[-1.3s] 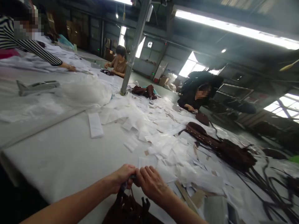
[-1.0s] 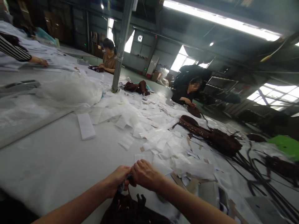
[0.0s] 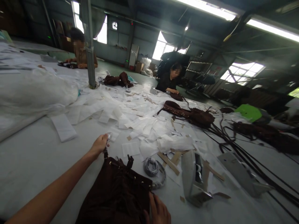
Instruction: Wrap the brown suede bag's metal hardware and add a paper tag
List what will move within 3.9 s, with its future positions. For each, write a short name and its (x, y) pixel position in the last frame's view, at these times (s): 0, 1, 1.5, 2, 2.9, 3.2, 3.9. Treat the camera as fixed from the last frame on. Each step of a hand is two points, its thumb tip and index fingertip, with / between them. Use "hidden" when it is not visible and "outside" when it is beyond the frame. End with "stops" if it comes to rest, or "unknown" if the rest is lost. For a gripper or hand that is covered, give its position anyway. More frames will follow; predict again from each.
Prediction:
brown suede bag: (119, 196) (119, 214) (118, 212) (122, 205) (118, 215) (118, 213) (116, 202)
left hand: (109, 133)/(109, 135) (135, 160)/(132, 164) (137, 162)/(132, 169) (126, 178)/(130, 176) (131, 170)/(131, 178) (137, 180)/(137, 186) (136, 190)/(132, 195)
right hand: (148, 208)/(149, 193) (124, 213)/(114, 208) (133, 176)/(132, 168) (130, 176)/(128, 171) (138, 185)/(132, 177) (148, 179)/(142, 167) (128, 170)/(129, 174)

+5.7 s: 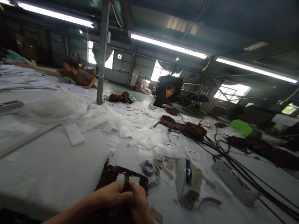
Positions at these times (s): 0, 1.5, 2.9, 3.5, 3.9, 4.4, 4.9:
brown suede bag: (121, 190) (113, 198) (111, 197) (110, 198) (110, 198) (108, 200) (109, 200)
small white wrapping sheet: (128, 181) (120, 188) (118, 191) (116, 191) (115, 193) (114, 196) (113, 198)
left hand: (133, 192)/(121, 205) (123, 183)/(122, 194) (121, 180)/(118, 197) (117, 187)/(116, 201) (114, 187)/(117, 198) (111, 189)/(114, 203) (112, 192)/(113, 206)
right hand: (130, 178)/(128, 182) (121, 203)/(119, 195) (120, 183)/(119, 192) (117, 185)/(118, 191) (119, 182)/(121, 191) (119, 178)/(124, 188) (116, 187)/(115, 197)

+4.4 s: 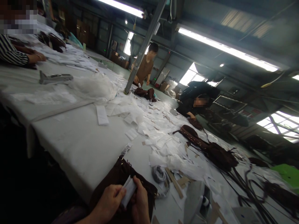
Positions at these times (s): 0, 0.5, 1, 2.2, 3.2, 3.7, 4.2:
brown suede bag: (122, 192) (123, 193) (124, 192) (125, 194) (126, 196) (127, 198) (124, 200)
small white wrapping sheet: (128, 191) (128, 193) (127, 193) (127, 195) (127, 199) (129, 200) (127, 196)
strip of clear tape: hidden hidden hidden hidden (211, 217) outside (158, 223)
left hand: (129, 185)/(127, 199) (128, 187)/(126, 201) (131, 188)/(132, 197) (133, 187)/(128, 193) (130, 198)/(127, 201) (132, 197)/(128, 199) (130, 195)/(128, 198)
right hand: (135, 175)/(137, 187) (132, 184)/(128, 192) (129, 185)/(129, 192) (134, 182)/(132, 193) (215, 222)/outside outside (158, 220)/outside

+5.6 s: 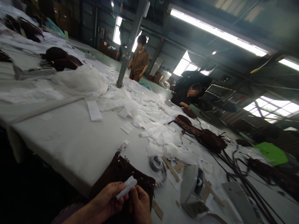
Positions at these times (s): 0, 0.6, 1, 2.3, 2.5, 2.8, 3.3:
strip of clear tape: hidden hidden hidden (207, 216) (189, 220) (129, 201) hidden
left hand: (127, 182)/(127, 188) (124, 183)/(123, 191) (125, 189)/(123, 195) unknown
right hand: (134, 186)/(130, 196) (129, 183)/(125, 187) (128, 183)/(124, 190) (202, 213)/(198, 222) (190, 215)/outside (135, 200)/(132, 208) (122, 187)/(125, 205)

